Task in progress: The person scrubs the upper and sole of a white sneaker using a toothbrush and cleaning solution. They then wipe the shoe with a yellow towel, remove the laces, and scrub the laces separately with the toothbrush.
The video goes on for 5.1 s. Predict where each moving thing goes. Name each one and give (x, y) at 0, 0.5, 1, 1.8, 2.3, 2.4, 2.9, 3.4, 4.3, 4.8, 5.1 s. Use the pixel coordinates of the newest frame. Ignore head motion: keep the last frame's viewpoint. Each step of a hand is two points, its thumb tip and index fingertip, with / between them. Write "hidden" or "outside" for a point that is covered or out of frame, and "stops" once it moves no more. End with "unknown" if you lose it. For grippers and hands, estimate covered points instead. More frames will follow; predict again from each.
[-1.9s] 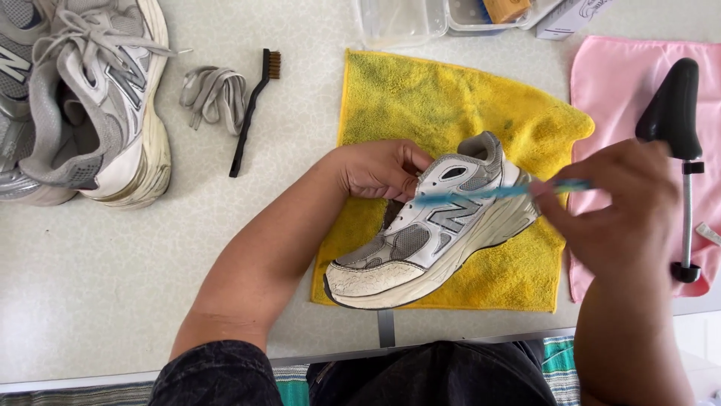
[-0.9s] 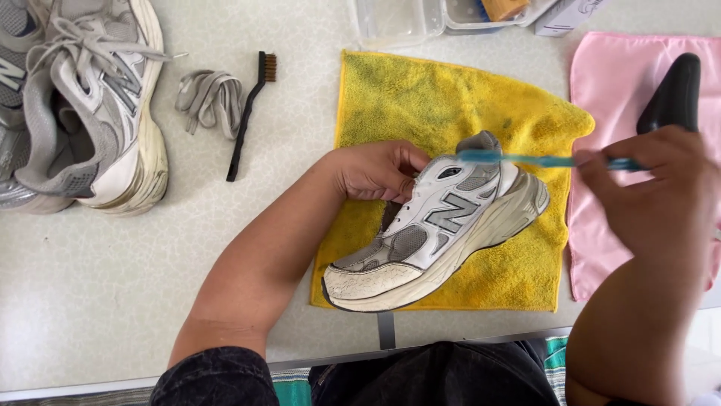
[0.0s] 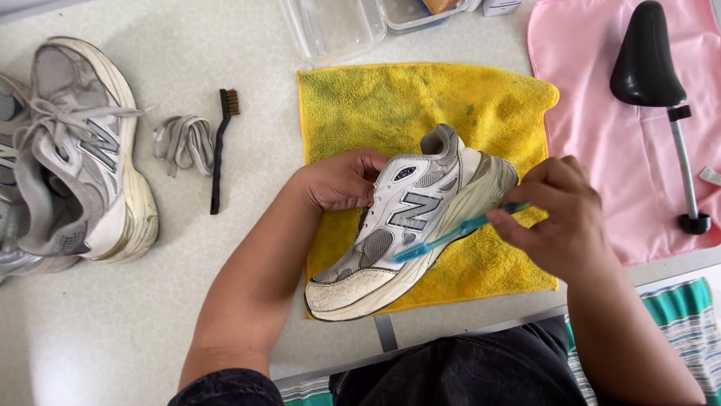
unlaced white and grey sneaker: (408, 226) (408, 228) (408, 225) (405, 233) (423, 247) (423, 249) (422, 256) (425, 260) (412, 233) stops
blue toothbrush: (462, 230) (471, 211) (470, 210) (499, 190) (502, 220) (465, 239) (496, 236) (491, 235) (475, 230) (506, 157) (513, 150)
left hand: (382, 207)/(403, 190) (380, 209)/(408, 191) (384, 206)/(406, 190) (383, 210)/(409, 199) (405, 239)/(432, 222) (403, 240)/(436, 216) (413, 245)/(438, 229) (413, 247)/(449, 217) (384, 222)/(414, 204) (379, 220)/(410, 198) (379, 219)/(408, 198)
right hand: (486, 216)/(504, 199) (491, 196)/(511, 192) (499, 196)/(520, 190) (528, 182)/(547, 183) (536, 204)/(557, 206) (497, 226)/(514, 227) (527, 220)/(556, 226) (514, 217)/(540, 216) (501, 212)/(524, 196) (535, 142)/(546, 140) (542, 137)/(547, 128)

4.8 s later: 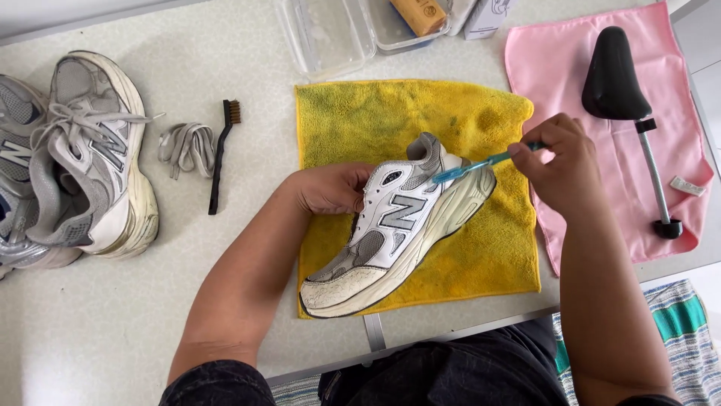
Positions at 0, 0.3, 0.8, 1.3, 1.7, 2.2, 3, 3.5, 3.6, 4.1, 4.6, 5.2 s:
unlaced white and grey sneaker: (397, 228) (395, 228) (396, 227) (397, 228) (396, 228) (396, 229) (395, 227) (396, 227) (396, 227) (404, 235) (428, 249) (432, 164)
blue toothbrush: (487, 162) (492, 156) (476, 181) (455, 181) (484, 159) (454, 200) (487, 169) (508, 165) (547, 173) (515, 253) (523, 261) (511, 276)
left hand: (367, 218)/(396, 198) (368, 218)/(395, 199) (366, 216)/(398, 195) (368, 220)/(402, 194) (369, 217)/(396, 201) (369, 219)/(394, 205) (369, 217)/(392, 211) (369, 221)/(390, 213) (370, 218)/(393, 209) (361, 204)/(382, 216) (450, 253)/(446, 248) (440, 162)/(455, 163)
right hand: (512, 149)/(522, 147) (517, 143)/(522, 136) (503, 165)/(508, 162) (487, 167)/(493, 173) (514, 153)/(524, 157) (488, 187)/(488, 189) (520, 159)/(530, 159) (538, 161)/(559, 156) (579, 170)/(596, 172) (542, 244)/(535, 255) (551, 252)/(541, 262) (542, 260)/(531, 266)

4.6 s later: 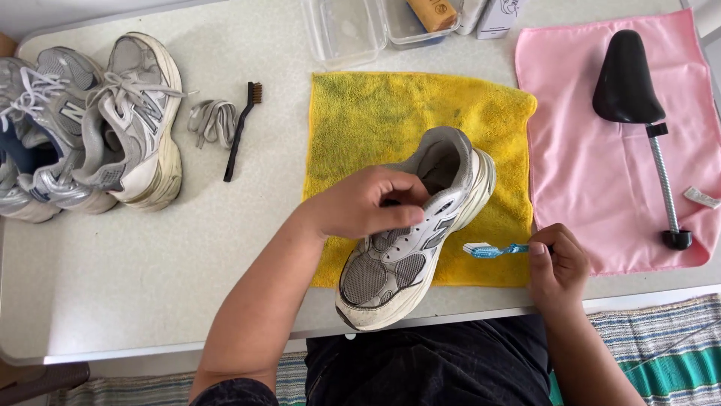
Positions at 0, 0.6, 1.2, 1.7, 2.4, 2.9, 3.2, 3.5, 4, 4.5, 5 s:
unlaced white and grey sneaker: (417, 228) (423, 143) (425, 171) (418, 172) stops
blue toothbrush: (510, 249) (497, 262) (500, 239) (551, 129) (440, 23) (431, 24) (429, 9) (429, 19) (427, 17) (426, 23) (426, 33)
left hand: (423, 217)/(424, 217) (415, 127)/(431, 131) (359, 166)/(373, 152) (312, 130)/(326, 120) (316, 134)/(329, 126) stops
right hand: (537, 240)/(529, 253) (527, 248)/(519, 255) (539, 242)/(523, 253) (602, 150)/(593, 149) (483, 23)/(471, 20) (462, 23)/(461, 27) (465, 12)/(465, 19) (465, 6)/(464, 14) (468, 6)/(459, 17) (468, 8)/(457, 23) (463, 19)/(452, 36)

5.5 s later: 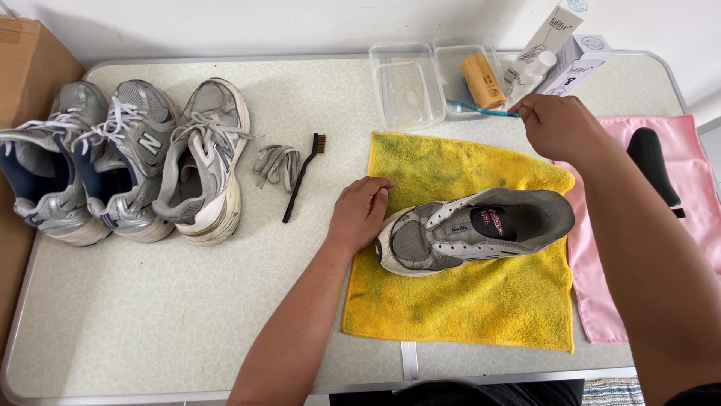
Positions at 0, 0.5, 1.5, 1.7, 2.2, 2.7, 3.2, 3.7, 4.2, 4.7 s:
blue toothbrush: (488, 112) (514, 109) (533, 102) (562, 132) (541, 278) (535, 267) (519, 262) (502, 272) (499, 264) (505, 259)
left hand: (383, 191)/(393, 185) (384, 190)/(392, 186) (388, 194)/(396, 187) (396, 205)/(404, 198) (451, 252)/(456, 241) (455, 234)/(479, 241) (467, 221)/(481, 238) (468, 211)/(480, 237) stops
right hand: (530, 107)/(512, 118) (557, 129)/(545, 119) (574, 133)/(562, 122) (609, 167)/(600, 168) (577, 292)/(570, 290) (562, 273)/(577, 277) (543, 273)/(563, 276) (525, 281)/(544, 288) (523, 270)/(546, 275) (530, 263)/(551, 271)

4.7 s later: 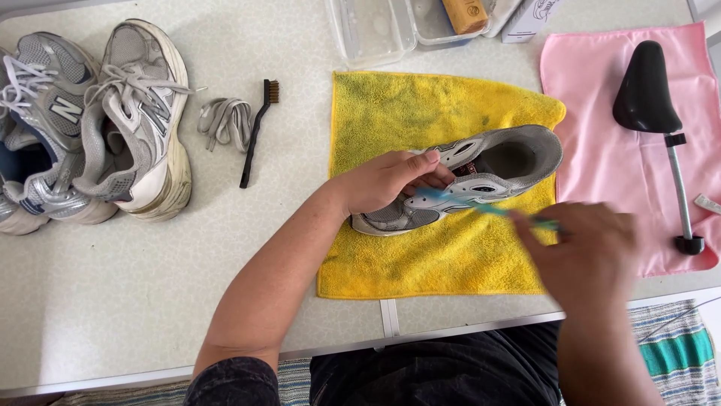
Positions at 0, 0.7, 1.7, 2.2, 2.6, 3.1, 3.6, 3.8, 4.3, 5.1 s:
blue toothbrush: (484, 208) (525, 208) (541, 212) (515, 216) (480, 229) (494, 229) (515, 213) (579, 219) (503, 24) (379, 22)
left hand: (436, 153)/(457, 188) (434, 152)/(456, 180) (431, 152)/(453, 179) (432, 151)/(455, 179) (429, 149)/(453, 181) (431, 149)/(455, 179) (434, 159)/(454, 180) (431, 182)/(447, 173) (381, 127)/(385, 111) (379, 127)/(387, 114)
right hand: (512, 210)/(534, 217) (547, 209)/(579, 225) (575, 216)/(587, 222) (546, 218)/(565, 216) (509, 236)/(522, 239) (521, 231)/(535, 232) (541, 211)/(565, 204) (678, 188)/(644, 201) (558, 49)/(553, 36) outside

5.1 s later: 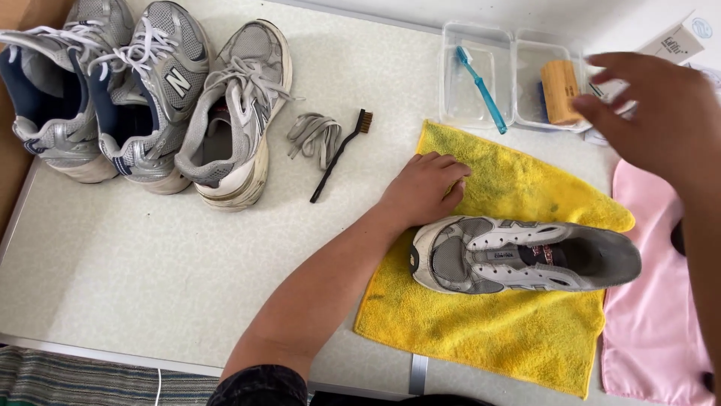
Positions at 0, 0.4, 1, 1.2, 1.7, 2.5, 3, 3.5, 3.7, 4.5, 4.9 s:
unlaced white and grey sneaker: (520, 255) (518, 265) (536, 255) (523, 240) (530, 243) (539, 250) (562, 236) (561, 239) (559, 240) (560, 235) (540, 217)
yellow towel: (496, 262) (496, 262) (508, 254) (494, 236) (493, 238) (495, 240) (511, 240) (506, 237) (505, 238) (504, 251) (507, 256)
left hand: (462, 185)/(469, 175) (504, 309)/(503, 225) (507, 306)/(505, 219) (500, 307)/(503, 226) (505, 309)/(498, 226) (477, 332)/(504, 238) (501, 315)/(518, 229) (489, 307)/(508, 226) (487, 305)/(506, 226) (508, 293)/(500, 214) (482, 248)/(460, 190)
right hand: (574, 97)/(587, 64) (593, 364)/(603, 364) (604, 335)/(598, 333) (519, 288)/(529, 243) (516, 285)/(564, 247) (539, 298)/(555, 273) (518, 310)/(523, 265) (518, 332)/(526, 278) (514, 339)/(526, 285) (551, 333)/(544, 315) (615, 383)/(590, 368)

